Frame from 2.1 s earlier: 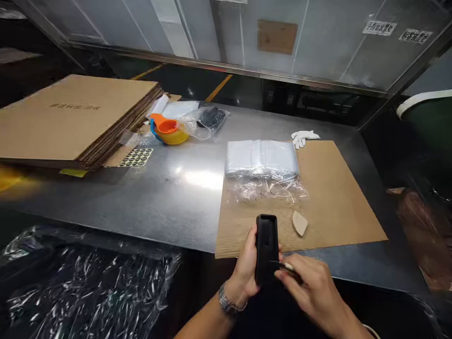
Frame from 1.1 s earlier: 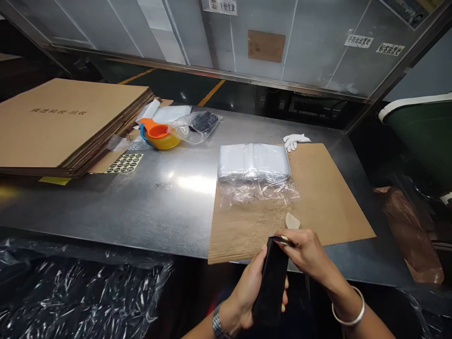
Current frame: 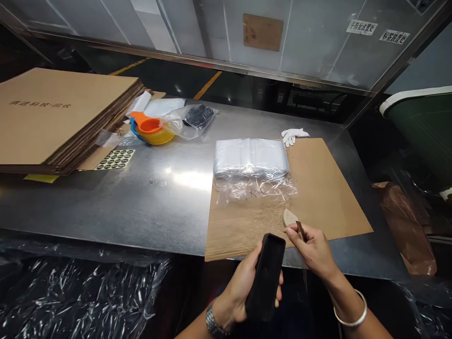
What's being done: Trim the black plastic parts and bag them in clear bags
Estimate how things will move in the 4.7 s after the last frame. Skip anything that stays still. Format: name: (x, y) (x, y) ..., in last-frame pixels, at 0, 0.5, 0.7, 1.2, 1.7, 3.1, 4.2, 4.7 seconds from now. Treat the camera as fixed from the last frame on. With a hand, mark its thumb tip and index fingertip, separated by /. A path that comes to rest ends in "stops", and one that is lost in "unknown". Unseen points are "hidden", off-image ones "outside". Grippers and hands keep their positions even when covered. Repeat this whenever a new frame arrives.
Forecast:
black plastic housing: (266, 277) (264, 264) (269, 275) (266, 276) (264, 248) (265, 266) stops
trimming knife with pale handle: (302, 233) (287, 258) (294, 240) (298, 246) (304, 267) (275, 262) (273, 259) (273, 258)
left hand: (262, 241)/(283, 278) (255, 238)/(273, 248) (261, 244)/(278, 266) (259, 243)/(279, 266) (240, 235)/(249, 229) (257, 254)/(251, 249) stops
right hand: (287, 232)/(287, 243) (271, 267)/(273, 249) (278, 243)/(279, 249) (281, 248)/(276, 234) (286, 262)/(289, 253) (279, 271)/(273, 247) (277, 268)/(272, 244) (276, 265)/(272, 242)

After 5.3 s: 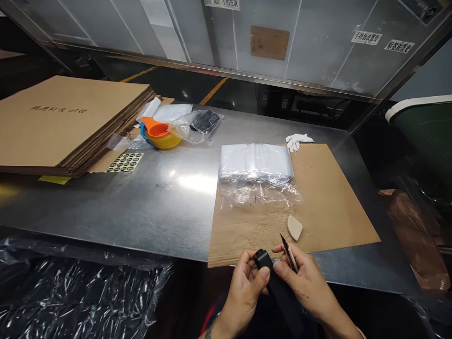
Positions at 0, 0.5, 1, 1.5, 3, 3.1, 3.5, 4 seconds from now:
black plastic housing: (278, 285) (274, 286) (271, 253) (271, 247) hidden (266, 230) stops
trimming knife with pale handle: (292, 259) (306, 239) (322, 236) (316, 228) stops
left hand: (268, 269)/(265, 263) (263, 259)/(260, 247) (253, 245)/(257, 243) (252, 250)/(257, 248) unknown
right hand: (274, 262)/(272, 254) (300, 235)/(297, 234) (312, 232)/(311, 223) (290, 239)/(284, 228) (278, 188)/(272, 182) (276, 190)/(274, 184) (282, 193)/(278, 188) (282, 196)/(277, 184)

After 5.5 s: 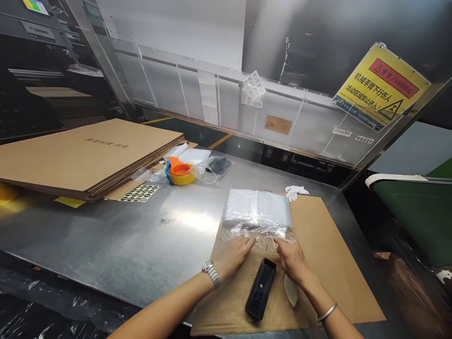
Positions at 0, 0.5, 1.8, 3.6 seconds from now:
left hand: (249, 247)/(253, 248) (252, 247)/(248, 244) (245, 263)/(255, 255) (259, 267)/(266, 263)
right hand: (281, 249)/(273, 243) (272, 246)/(274, 240) (282, 259)/(274, 253) (272, 238)/(274, 233)

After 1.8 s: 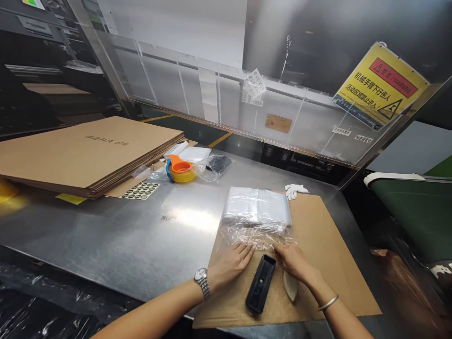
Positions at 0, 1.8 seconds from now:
left hand: (245, 259)/(255, 251) (259, 262)/(266, 258)
right hand: (281, 255)/(273, 249) (271, 235)/(274, 230)

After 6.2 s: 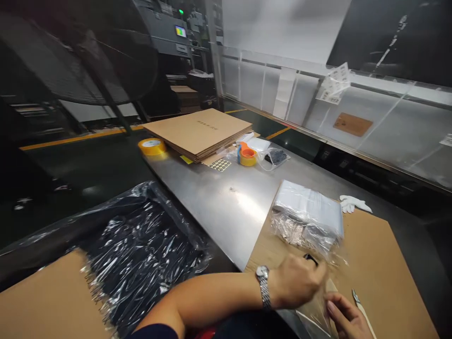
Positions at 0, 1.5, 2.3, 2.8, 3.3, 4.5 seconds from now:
black plastic housing: (310, 261) (310, 261) (316, 310) (288, 314) (290, 316) (296, 314)
clear plastic bag: (321, 306) (298, 285) (280, 263) (286, 266) stops
left hand: (321, 280)/(324, 271) (276, 272)/(284, 273) (266, 252)/(270, 254) (277, 265)/(271, 274) (275, 263)/(270, 271) (276, 273)/(279, 271)
right hand: (328, 304)/(323, 301) (292, 291)/(289, 293) (319, 317)/(314, 323) (295, 323)/(290, 326) (297, 326)/(294, 325) (300, 318)/(296, 329)

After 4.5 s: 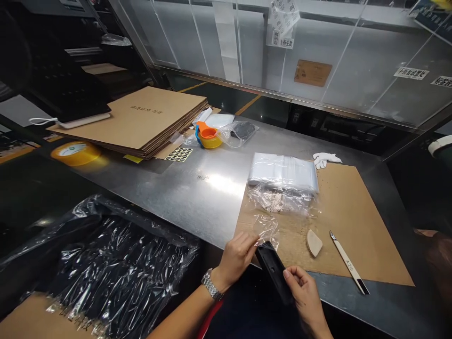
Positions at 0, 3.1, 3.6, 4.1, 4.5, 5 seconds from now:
black plastic housing: hidden outside outside (311, 249) (295, 283) (282, 292)
beige wedge-shaped sanding block: (314, 243) (314, 243) (314, 243) (314, 243) (316, 249) (293, 301)
right hand: (284, 271)/(283, 280) outside/(436, 207) outside (329, 252)/(327, 241) (315, 254)/(314, 242) (303, 313)/(299, 275)

